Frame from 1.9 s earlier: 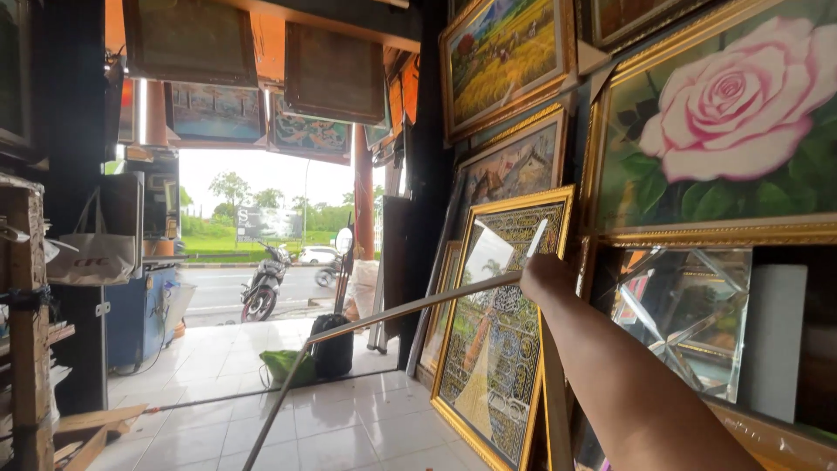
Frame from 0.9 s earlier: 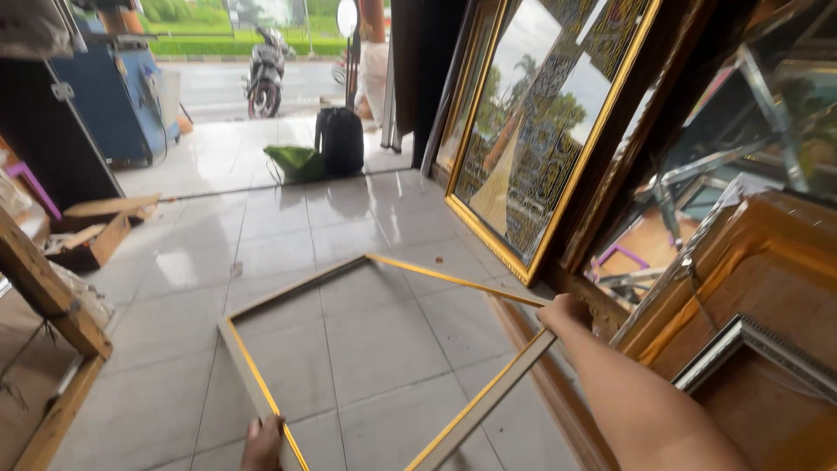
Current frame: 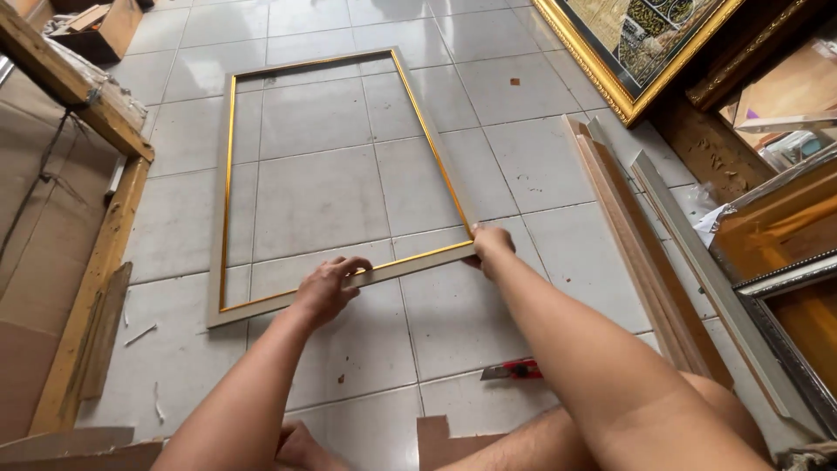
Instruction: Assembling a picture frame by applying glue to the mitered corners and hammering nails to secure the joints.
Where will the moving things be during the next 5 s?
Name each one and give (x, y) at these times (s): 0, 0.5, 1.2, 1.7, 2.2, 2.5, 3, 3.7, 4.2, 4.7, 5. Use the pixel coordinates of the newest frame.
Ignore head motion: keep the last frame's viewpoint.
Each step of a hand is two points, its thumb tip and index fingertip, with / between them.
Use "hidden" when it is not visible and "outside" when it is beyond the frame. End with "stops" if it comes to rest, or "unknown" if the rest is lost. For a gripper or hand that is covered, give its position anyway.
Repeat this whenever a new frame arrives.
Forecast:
grey picture frame with gold trim: (430, 137) (444, 176) (438, 167) (437, 171) (437, 177) (437, 177) (436, 176) (438, 166) stops
left hand: (355, 292)/(371, 268) (330, 317)/(337, 297) (446, 324)/(434, 303) (449, 319)/(435, 300) (447, 316)/(438, 298) (449, 316)/(436, 298) (447, 314)/(438, 300) (449, 311)/(456, 297) stops
right hand: (476, 224)/(479, 234) (450, 290)/(455, 306) (456, 297)/(462, 324) (452, 292)/(460, 316) (451, 291)/(460, 314) (451, 290)/(460, 314) (449, 289)/(458, 314) (462, 308)/(468, 318) (463, 308)/(458, 318) (554, 287)/(556, 271) (494, 287)/(489, 278)

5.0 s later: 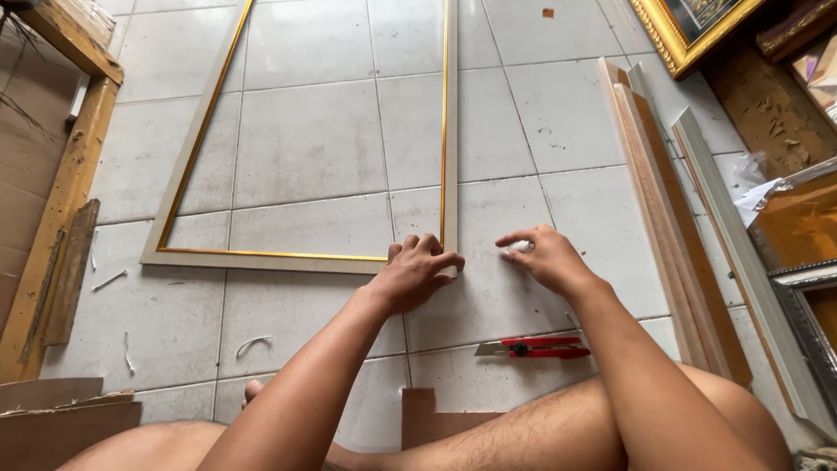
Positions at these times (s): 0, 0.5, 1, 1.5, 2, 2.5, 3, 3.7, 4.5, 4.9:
small white glue bottle: (523, 247) (483, 287) (481, 284) (480, 284) (481, 281) (481, 280) (506, 244) (505, 229) stops
right hand: (503, 257)/(498, 245) (485, 305)/(488, 300) (480, 302)/(486, 299) (477, 302)/(486, 299) (483, 299)/(487, 295) (483, 297)/(485, 293) (504, 255)/(505, 255) (478, 272)/(487, 282) (477, 281)/(477, 297) (474, 274)/(484, 287)

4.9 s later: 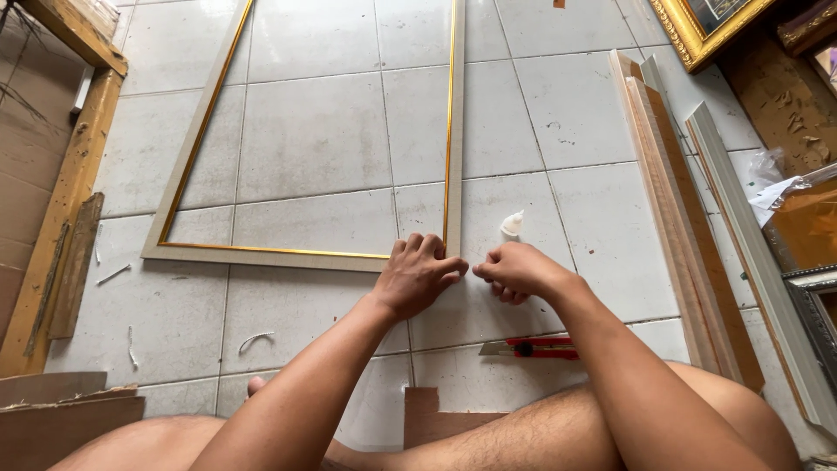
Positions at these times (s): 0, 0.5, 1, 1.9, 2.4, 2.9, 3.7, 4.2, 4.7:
grey picture frame with gold trim: (456, 102) (457, 106) (456, 105) (456, 108) (456, 109) (457, 106) (457, 107) (468, 116) (471, 121)
left hand: (458, 278)/(456, 270) (460, 275)/(456, 273) (463, 270)/(458, 267) (468, 270)/(461, 268) (432, 224)/(437, 240) (461, 264)/(438, 230) (384, 275)/(368, 246) (354, 277)/(372, 257) (339, 281)/(372, 259)
right hand: (478, 273)/(488, 286) (474, 265)/(494, 289) (472, 270)/(489, 292) (474, 265)/(494, 286) (476, 261)/(491, 283) (476, 260)/(491, 285) (473, 262)/(485, 286) (489, 235)/(478, 255) (472, 246)/(463, 247)

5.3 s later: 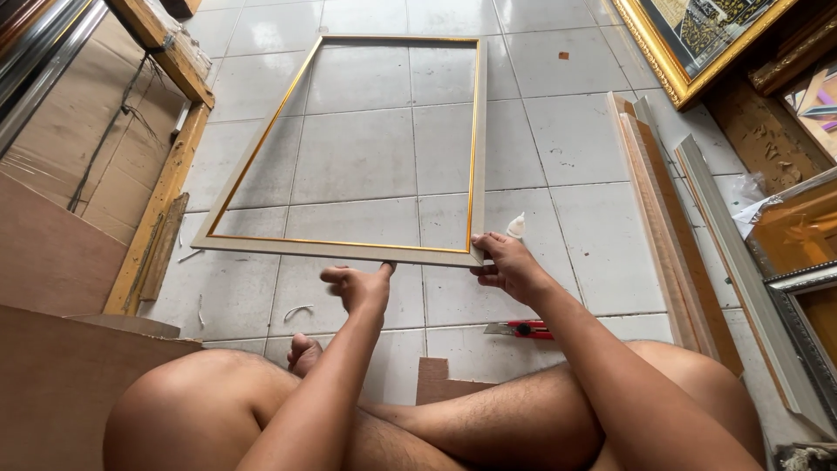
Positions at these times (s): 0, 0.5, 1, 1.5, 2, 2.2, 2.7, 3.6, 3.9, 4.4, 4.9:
grey picture frame with gold trim: (479, 137) (476, 136) (476, 134) (475, 135) (482, 126) (489, 104) (548, 65) (638, 138) (646, 153) (649, 191) (642, 258)
left hand: (388, 271)/(344, 271) (395, 252)/(377, 253) (392, 243)/(372, 246) (391, 244)/(371, 246) (391, 240)/(372, 239) (390, 234)/(374, 232) (387, 203)/(375, 192) (440, 233)/(392, 159) (471, 244)/(446, 171) (471, 234)/(452, 209) (470, 237)/(456, 211)
right hand: (473, 239)/(469, 245) (470, 241)/(464, 247) (475, 232)/(464, 226) (472, 233)/(464, 227) (470, 229)/(462, 221) (470, 221)/(459, 212) (483, 218)/(480, 204) (477, 222)/(488, 216) (474, 227)/(484, 221) (472, 231)/(483, 224) (466, 234)/(477, 228)

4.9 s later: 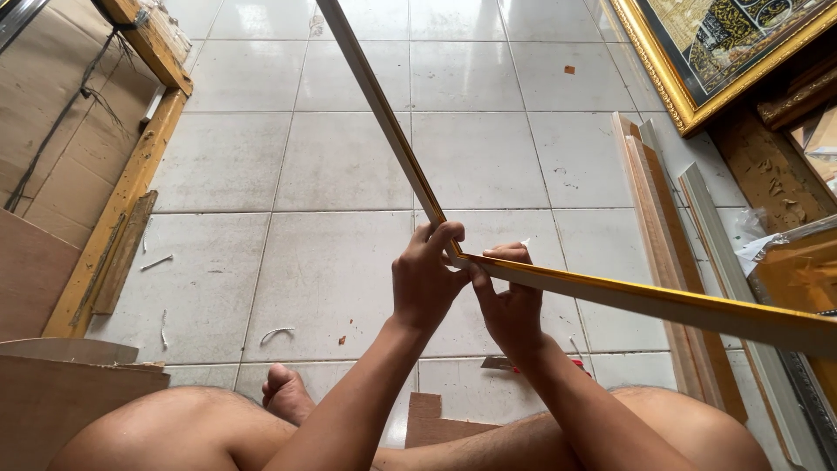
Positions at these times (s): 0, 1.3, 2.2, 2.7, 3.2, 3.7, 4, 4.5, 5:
grey picture frame with gold trim: (667, 307) (575, 389) (547, 387) (535, 382) stops
small white glue bottle: (524, 245) (524, 245) (524, 245) (524, 245) (524, 248) (505, 264) stops
left hand: (473, 265)/(461, 238) (469, 280)/(468, 255) (476, 278)/(469, 255) (465, 276)/(457, 252) (458, 277)/(455, 252) (464, 280)/(460, 253) stops
right hand: (471, 265)/(484, 258) (467, 280)/(474, 278) (462, 280)/(478, 265) (530, 269)/(536, 239) (510, 248)/(510, 241) (494, 280)/(486, 272) stops

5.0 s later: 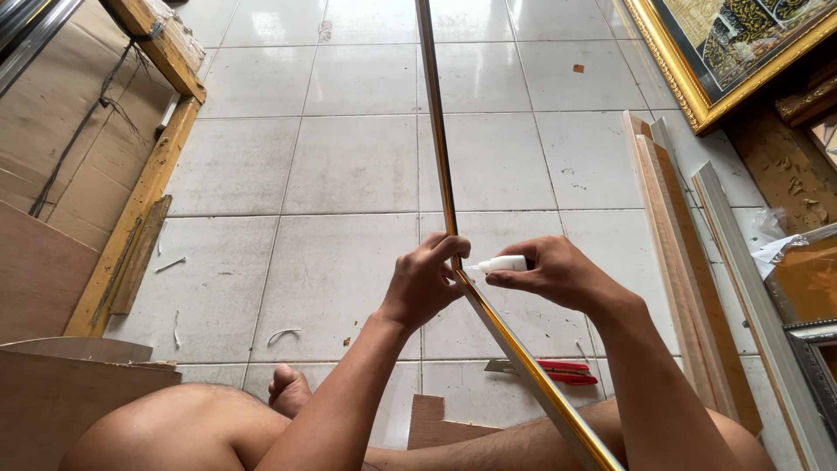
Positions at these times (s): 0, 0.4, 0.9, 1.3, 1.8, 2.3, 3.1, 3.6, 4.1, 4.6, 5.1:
small white glue bottle: (504, 264) (502, 264) (502, 263) (514, 258) (538, 260) stops
right hand: (492, 284)/(492, 277) (490, 282)/(492, 277) (495, 279)/(496, 276) (497, 272)/(499, 269) (529, 269)/(529, 253) (519, 251)/(529, 236) (477, 281)/(476, 279) (496, 262)/(468, 253) (492, 271)/(463, 269) (494, 248)/(492, 269) (516, 252)/(488, 261)

